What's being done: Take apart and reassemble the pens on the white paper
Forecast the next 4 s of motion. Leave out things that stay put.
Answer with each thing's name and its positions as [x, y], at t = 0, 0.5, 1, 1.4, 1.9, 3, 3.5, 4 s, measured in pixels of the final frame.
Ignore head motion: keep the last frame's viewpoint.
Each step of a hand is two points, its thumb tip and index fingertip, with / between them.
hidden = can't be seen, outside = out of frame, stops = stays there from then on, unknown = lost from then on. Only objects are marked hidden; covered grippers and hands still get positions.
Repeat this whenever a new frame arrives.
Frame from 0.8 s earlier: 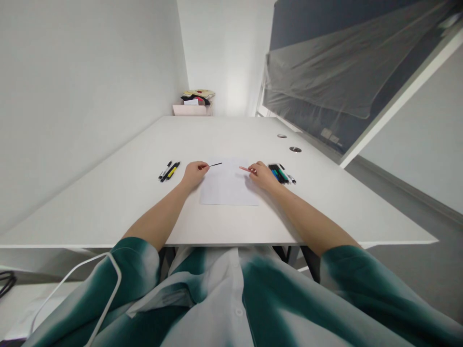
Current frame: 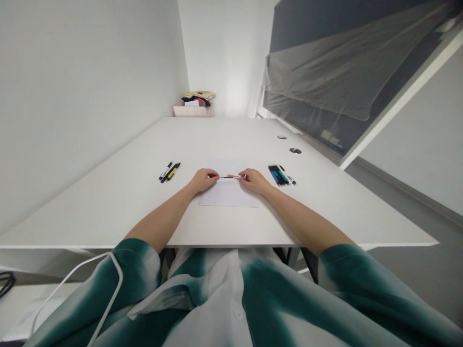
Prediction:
thin black pen refill: [224, 177] [232, 179] [234, 181] stops
small pink pen tip: [216, 176] [219, 178] [225, 180] [221, 179] stops
left hand: [217, 178]/[219, 178] [220, 179]/[222, 180] [225, 182]/[227, 183] [223, 180]/[223, 178] [220, 181]/[222, 182] [204, 174]/[205, 171] stops
right hand: [242, 180]/[237, 177] [238, 180]/[235, 181] [233, 182]/[231, 179] [234, 183]/[232, 185] [234, 186]/[233, 187] [251, 176]/[248, 173] [251, 176]/[248, 173] unknown

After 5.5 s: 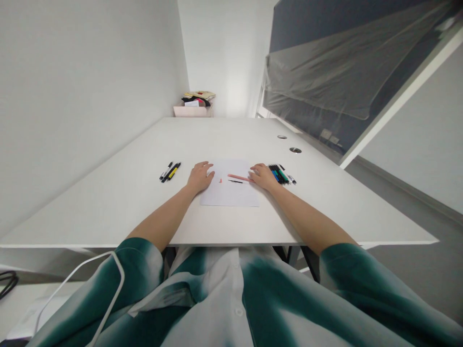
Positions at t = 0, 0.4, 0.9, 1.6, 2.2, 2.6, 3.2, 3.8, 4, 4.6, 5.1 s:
thin black pen refill: [235, 181] [235, 181] [234, 182] [234, 182] [234, 183] [234, 180] [233, 180] [232, 182] [232, 181] [221, 176] [218, 175]
small pink pen tip: [221, 180] hidden hidden hidden hidden [221, 179] [225, 180] [227, 181] [229, 180] [215, 176] [212, 175]
left hand: [213, 172]/[212, 166] [229, 185]/[234, 181] [225, 183]/[228, 183] [225, 182]/[226, 183] [229, 181]/[230, 182] [220, 180]/[222, 179] [226, 181]/[227, 181] [227, 183]/[230, 183] [228, 183]/[231, 183] [217, 179]/[219, 180] [214, 177]/[216, 178]
right hand: [251, 173]/[249, 170] [239, 181]/[233, 181] [238, 183]/[236, 183] [237, 183]/[234, 184] [235, 183]/[232, 184] [236, 182]/[235, 183] [237, 183]/[236, 184] [235, 183]/[233, 184] [234, 183]/[232, 185] [242, 175]/[240, 174] [245, 176]/[242, 176]

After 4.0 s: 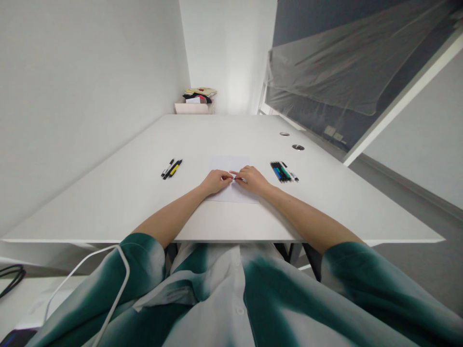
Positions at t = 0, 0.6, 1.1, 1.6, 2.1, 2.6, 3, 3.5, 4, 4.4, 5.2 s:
thin black pen refill: [234, 178] [223, 173] [220, 171] [220, 172] [224, 174] hidden hidden hidden hidden hidden hidden
small pink pen tip: [231, 177] [217, 173] [214, 171] [214, 171] [221, 174] [223, 175] stops
left hand: [230, 180]/[234, 180] [219, 175]/[221, 176] [216, 174]/[218, 175] [216, 174]/[217, 175] [224, 177]/[227, 175] stops
right hand: [236, 180]/[234, 182] [244, 172]/[242, 171] [247, 173]/[244, 173] [249, 174]/[245, 174] [242, 177]/[238, 176] stops

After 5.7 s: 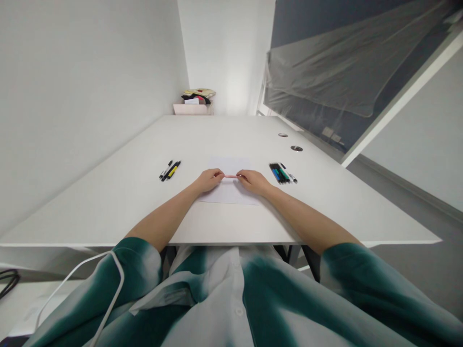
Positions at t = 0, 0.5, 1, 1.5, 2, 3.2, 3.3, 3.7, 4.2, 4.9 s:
pink pen barrel: [233, 176] [233, 177] [233, 178] [234, 177] [233, 177] [238, 170] [238, 169] [238, 169] [238, 169] [253, 169]
right hand: [238, 178]/[235, 178] [239, 181]/[237, 179] [238, 178]/[236, 180] [239, 181]/[236, 177] [239, 181]/[236, 179] [251, 157]/[246, 163] [255, 154]/[245, 162] [253, 160]/[247, 162] [252, 163]/[249, 162] [236, 173]/[235, 175]

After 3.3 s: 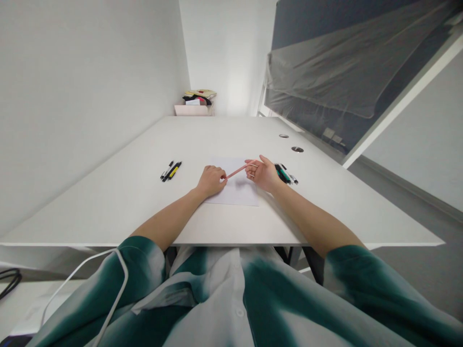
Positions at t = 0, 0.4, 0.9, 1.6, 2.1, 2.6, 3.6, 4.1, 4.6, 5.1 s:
pink pen barrel: [239, 170] [239, 170] [239, 170] [254, 170] [262, 166] [257, 167] [253, 172] [243, 169] [241, 169] [240, 183]
left hand: [226, 180]/[225, 181] [225, 177]/[225, 178] [225, 177]/[224, 178] [232, 181]/[231, 178] [229, 186]/[222, 175] [228, 186]/[222, 176] [233, 181]/[234, 174] [227, 176]/[228, 178] stops
right hand: [256, 154]/[247, 163] [254, 160]/[249, 163] [253, 163]/[250, 163] [237, 173]/[236, 176] [249, 174]/[252, 177] [246, 176]/[249, 178] [239, 171]/[236, 176] [255, 154]/[241, 168] [255, 156]/[241, 167] [239, 182]/[232, 181]

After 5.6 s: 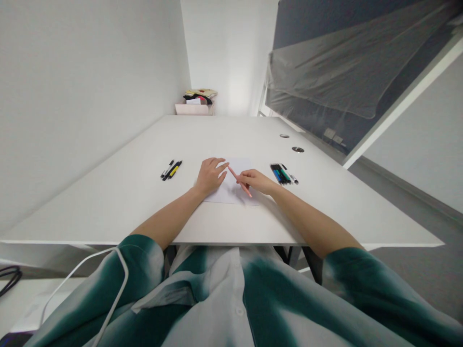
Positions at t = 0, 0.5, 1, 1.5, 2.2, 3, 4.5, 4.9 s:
pink pen barrel: [239, 181] [274, 174] stops
yellow and black pen: [175, 170] [175, 170] [175, 170] [175, 170] [175, 170] [175, 170] [179, 167] [194, 168]
left hand: [225, 172]/[229, 166] [221, 170]/[224, 166] [221, 171]/[223, 168] [221, 170]/[223, 168] [220, 173]/[220, 170] [219, 178]/[219, 174] [180, 170]/[178, 167] [195, 166]/[193, 156]
right hand: [235, 179]/[238, 185] [272, 172]/[276, 180] [269, 169]/[276, 180] [269, 168]/[276, 180] [264, 165]/[264, 168] [250, 176]/[247, 175] stops

